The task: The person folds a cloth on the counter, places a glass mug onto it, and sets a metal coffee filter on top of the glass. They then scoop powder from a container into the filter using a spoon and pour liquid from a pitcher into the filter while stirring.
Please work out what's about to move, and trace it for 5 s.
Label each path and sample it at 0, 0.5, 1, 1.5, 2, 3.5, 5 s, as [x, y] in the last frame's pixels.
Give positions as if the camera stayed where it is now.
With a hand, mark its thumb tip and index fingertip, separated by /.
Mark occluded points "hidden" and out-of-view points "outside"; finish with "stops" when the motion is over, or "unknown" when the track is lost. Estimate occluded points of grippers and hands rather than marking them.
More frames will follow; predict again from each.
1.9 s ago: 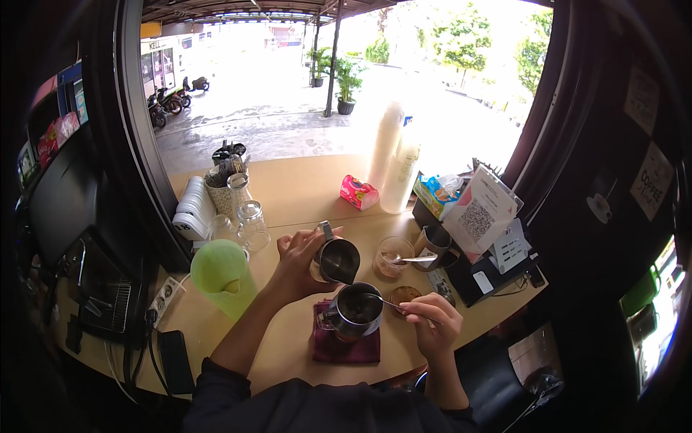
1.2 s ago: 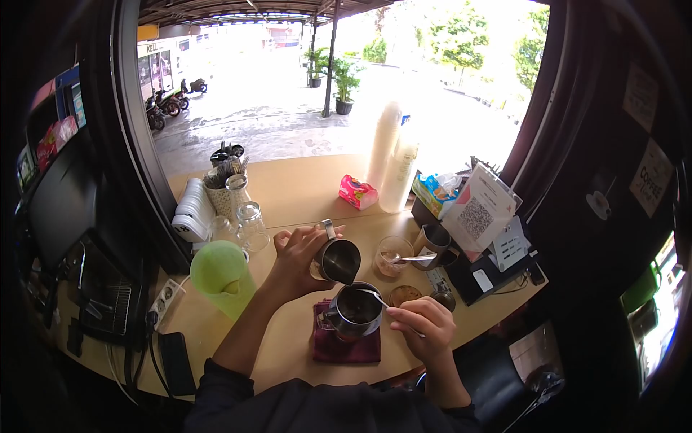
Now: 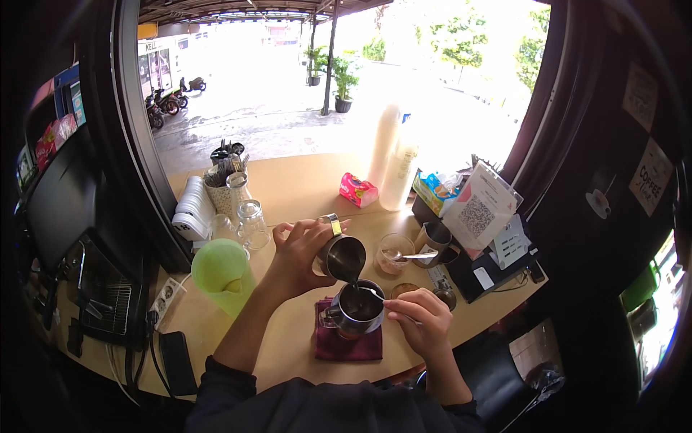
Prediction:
right hand: [383, 315]/[390, 302] [387, 312]/[394, 300] [385, 314]/[391, 302] [380, 320]/[385, 306] [380, 315]/[385, 302] [387, 310]/[396, 296] [393, 293]/[392, 292]

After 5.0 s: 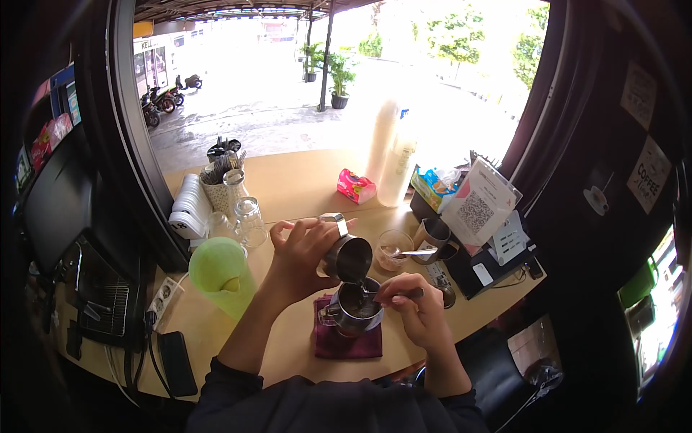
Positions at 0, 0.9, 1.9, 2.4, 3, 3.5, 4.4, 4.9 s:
small steel pitcher: [348, 258] [344, 257] [345, 257] [344, 256] [336, 247] [333, 242] [328, 255] [328, 257]
metal spoon: [386, 294] [392, 288] [390, 291] [389, 295] [387, 294] [383, 275] [382, 266] [383, 267]
left hand: [339, 284]/[342, 229] [334, 283]/[344, 224] [335, 282]/[344, 225] [334, 281]/[337, 229] [334, 273]/[331, 216] [342, 268]/[329, 221] [337, 279]/[324, 240] [327, 283]/[317, 249]
right hand: [394, 290]/[393, 289] [419, 286]/[412, 282] [412, 287]/[403, 287] [400, 300]/[401, 294] [404, 294]/[396, 293] [401, 261]/[399, 253] [389, 257]/[386, 245] [388, 260]/[389, 244]

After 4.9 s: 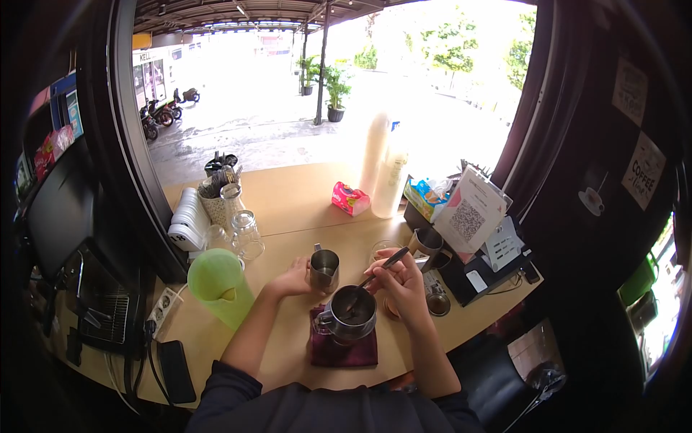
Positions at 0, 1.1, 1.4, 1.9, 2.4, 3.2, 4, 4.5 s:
metal spoon: [373, 276] [355, 278] stops
metal spoon: [400, 261] [400, 261] [400, 261] [405, 262] [404, 263] [407, 261] [412, 259] [417, 287]
left hand: [322, 293]/[312, 260] [351, 283]/[356, 274] stops
right hand: [378, 269]/[379, 253] [366, 267]/[363, 261] [425, 244]/[435, 236] [404, 262]/[408, 259] [405, 264]/[406, 263] [419, 261]/[416, 262] [431, 259]/[424, 260] [457, 292]/[443, 286]

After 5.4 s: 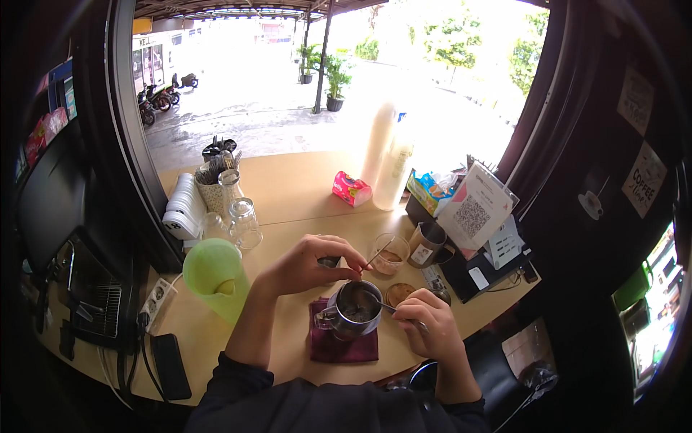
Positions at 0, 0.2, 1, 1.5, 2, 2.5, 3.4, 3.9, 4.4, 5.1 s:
metal spoon: [394, 310] [396, 307] [432, 284] [406, 253] [407, 251] [409, 253] [433, 270] [404, 299] [390, 310] [440, 266]
right hand: [391, 323]/[399, 314] [393, 319]/[398, 312] [449, 288]/[445, 289] [414, 242]/[416, 246] [413, 241]/[413, 247] [417, 247]/[416, 250] [470, 259]/[457, 265] [416, 299]/[414, 297] [402, 314]/[400, 310] [470, 261]/[458, 264]

